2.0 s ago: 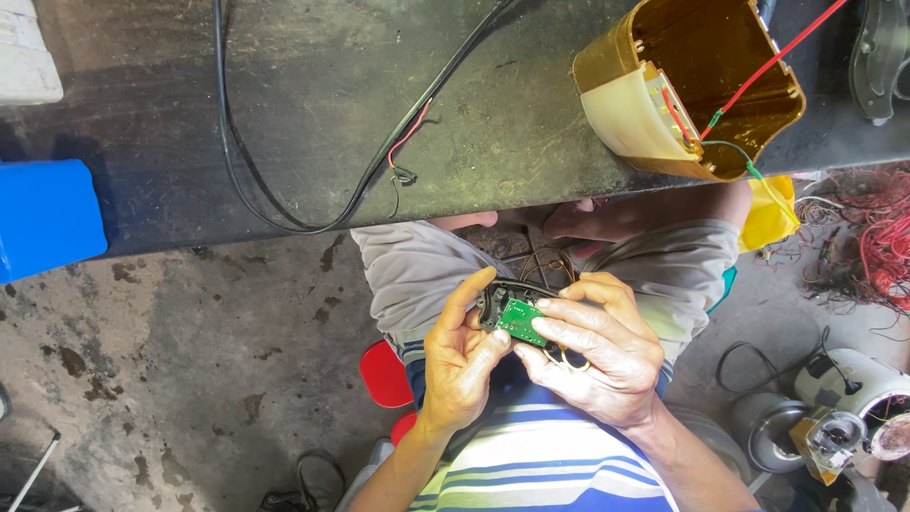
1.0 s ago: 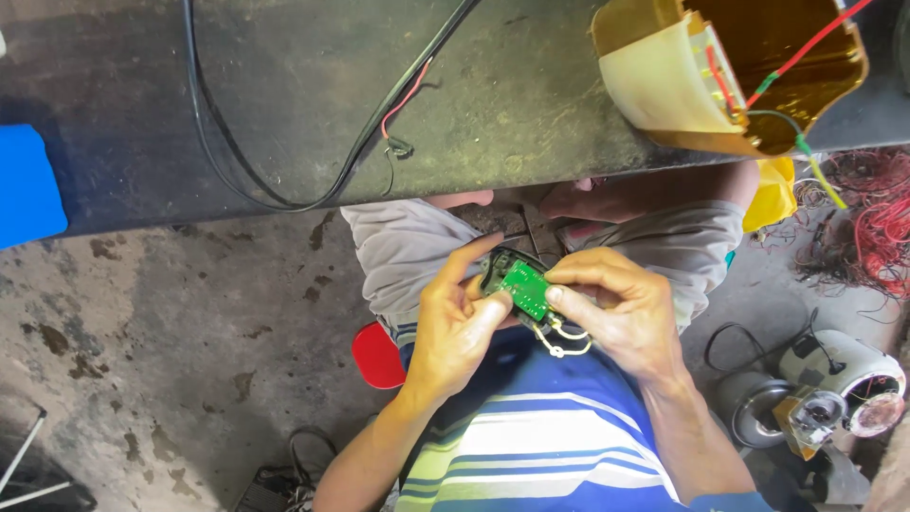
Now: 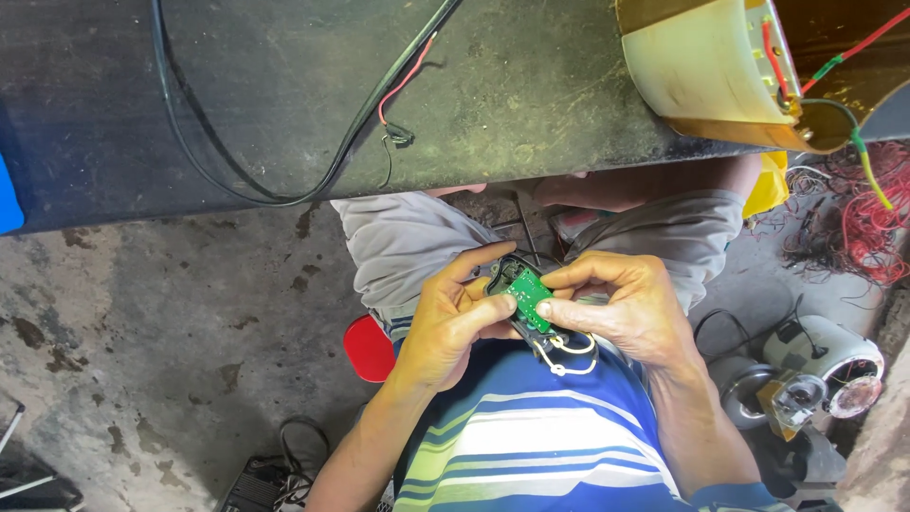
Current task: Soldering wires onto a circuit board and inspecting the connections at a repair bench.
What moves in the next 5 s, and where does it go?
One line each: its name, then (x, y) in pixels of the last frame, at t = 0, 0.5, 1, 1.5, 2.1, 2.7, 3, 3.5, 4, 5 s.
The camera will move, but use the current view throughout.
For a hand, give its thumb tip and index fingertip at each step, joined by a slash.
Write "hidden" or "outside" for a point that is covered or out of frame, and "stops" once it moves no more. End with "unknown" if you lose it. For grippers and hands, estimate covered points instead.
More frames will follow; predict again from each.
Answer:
green circuit board: (530, 299) (531, 299) (526, 301) (523, 304) (526, 306) (527, 308) (526, 312) (529, 312) (529, 317) (508, 312)
black plastic cover with yellow wires: (522, 292) (519, 287) (515, 287) (515, 288) (516, 288) (518, 290) (518, 294) (519, 294) (517, 297) (501, 300)
left hand: (519, 304)/(516, 242) (515, 299)/(510, 237) (516, 311)/(515, 269) (495, 304)/(509, 274) (501, 301)/(517, 274) (500, 305)/(520, 280) (496, 302)/(521, 287) (498, 298)/(518, 296) (508, 310)/(520, 289) (494, 305)/(492, 295)
right hand: (539, 316)/(546, 283) (535, 314)/(545, 280) (530, 314)/(538, 289) (512, 314)/(529, 287) (513, 313)/(532, 290) (516, 318)/(532, 292) (517, 322)/(533, 295) (514, 320)/(534, 295) (515, 324)/(532, 299) (533, 319)/(533, 289)

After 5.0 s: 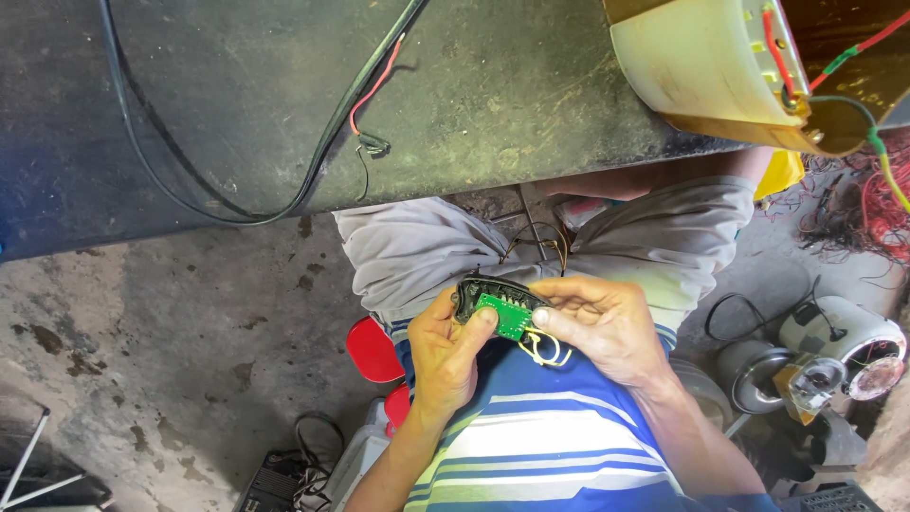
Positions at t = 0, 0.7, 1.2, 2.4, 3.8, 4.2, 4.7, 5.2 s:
green circuit board: (505, 316) (517, 320) (529, 301) (518, 322) (512, 341) (513, 344) stops
black plastic cover with yellow wires: (498, 303) (508, 307) (530, 291) (517, 312) (510, 336) stops
left hand: (491, 309)/(489, 298) (509, 315)/(500, 288) (527, 322)/(510, 287) (508, 320)/(513, 301) (505, 333)/(515, 302) (503, 329)/(519, 303) (486, 341)/(513, 306) (496, 354)/(496, 323)
right hand: (531, 322)/(531, 291) (531, 324)/(528, 275) (539, 315)/(539, 267) (532, 313)/(533, 286) (534, 352)/(516, 315) (527, 356)/(518, 327) stops

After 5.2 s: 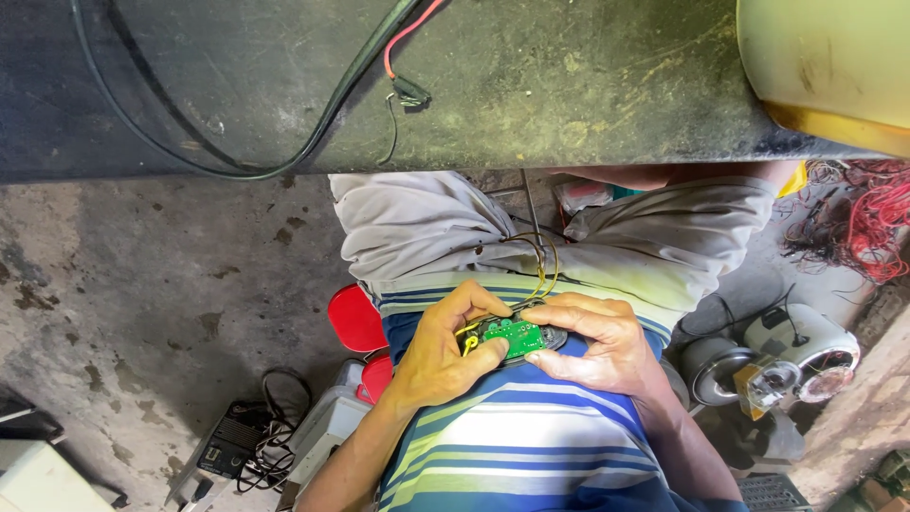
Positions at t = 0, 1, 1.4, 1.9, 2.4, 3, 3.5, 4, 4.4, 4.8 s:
green circuit board: (513, 338) (515, 340) (517, 340) (518, 337) (525, 346) (516, 334) (515, 319) stops
black plastic cover with yellow wires: (516, 334) (516, 332) (518, 331) (512, 327) (525, 334) (510, 322) (509, 311) stops
left hand: (499, 343)/(503, 310) (513, 350)/(521, 318) (516, 350)/(523, 316) (522, 347)/(525, 313) (521, 338)/(531, 319) (518, 340)/(523, 308) (520, 327)/(522, 300) (521, 326)/(522, 272) stops
right hand: (529, 354)/(526, 321) (532, 359)/(529, 320) (535, 359)/(531, 320) (536, 350)/(540, 321) (549, 351)/(548, 336) (538, 331)/(539, 316) (543, 306)/(539, 308) (541, 304)/(537, 307) (539, 304)/(536, 310) (542, 304)/(531, 311)

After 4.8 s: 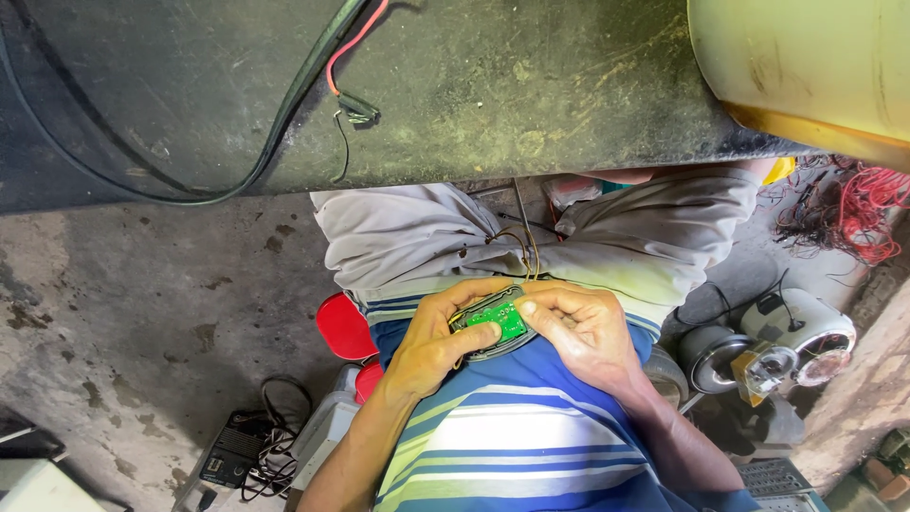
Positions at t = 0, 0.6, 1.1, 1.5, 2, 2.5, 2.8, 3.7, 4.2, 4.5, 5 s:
left hand: (502, 328)/(509, 281) (503, 333)/(513, 281) (497, 336)/(504, 285) (473, 340)/(496, 296) (470, 331)/(496, 289) (471, 344)/(495, 297) (478, 337)/(497, 297) (494, 341)/(501, 301) (497, 343)/(500, 306) stops
right hand: (527, 307)/(516, 314) (524, 314)/(519, 313) (513, 341)/(505, 307) (512, 346)/(504, 314) (513, 342)/(502, 309) (515, 344)/(504, 314) (519, 345)/(507, 314) (524, 344)/(510, 313) (526, 340)/(507, 313) (524, 343)/(509, 312) (521, 346)/(506, 315)

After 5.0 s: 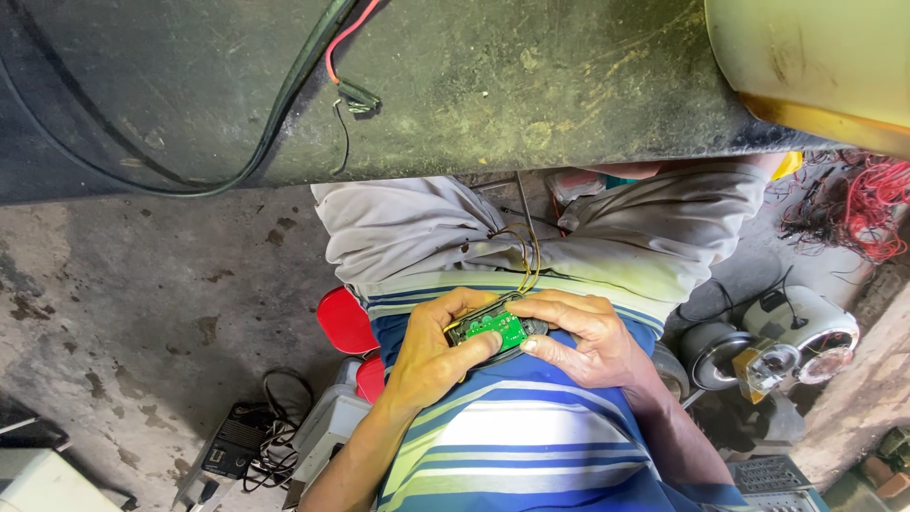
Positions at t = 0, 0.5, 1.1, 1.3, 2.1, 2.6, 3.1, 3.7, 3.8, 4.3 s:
green circuit board: (495, 331) (502, 334) (511, 355) (514, 359) (500, 341) (524, 328) (557, 353) (561, 346) (559, 342) hidden
black plastic cover with yellow wires: (493, 326) (494, 325) (511, 332) (514, 334) (490, 307) (496, 304) (470, 326) (465, 320) (462, 317) (431, 100)
left hand: (497, 337)/(500, 306) (507, 345)/(508, 301) (505, 363)/(512, 315) (508, 370)/(510, 310) (490, 367)/(488, 272) (510, 361)/(489, 274) (475, 396)/(467, 288) (468, 380)/(458, 281) (466, 374)/(453, 278) (468, 196)/(507, 53)
right hand: (523, 343)/(509, 311) (525, 337)/(522, 311) (535, 344)/(539, 346) (538, 339)/(546, 346) (499, 354)/(514, 301) (514, 335)/(514, 286) (566, 342)/(545, 283) (560, 338)/(539, 278) (556, 333)/(538, 272) (639, 127)/outside

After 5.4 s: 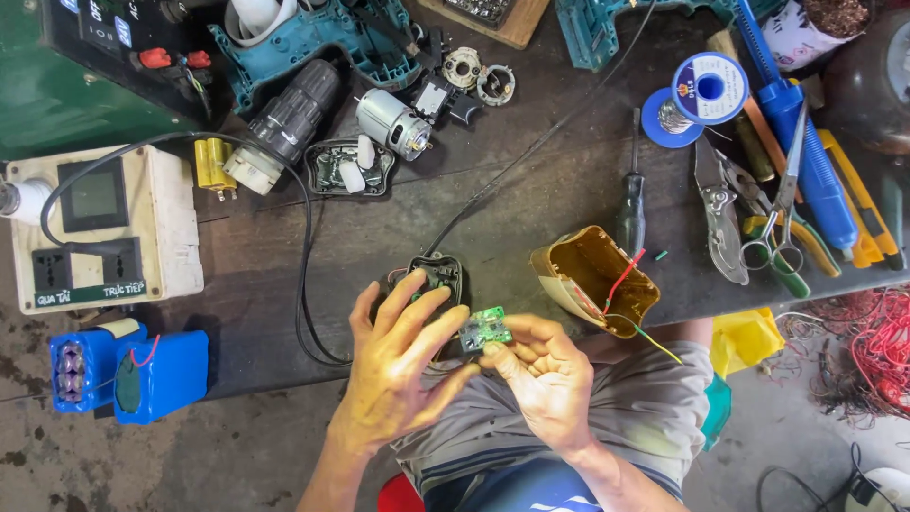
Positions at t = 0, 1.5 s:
green circuit board: (483, 330) (463, 320)
left hand: (475, 357)/(461, 312) (438, 393)/(398, 332)
right hand: (490, 355)/(509, 322) (565, 436)/(564, 428)

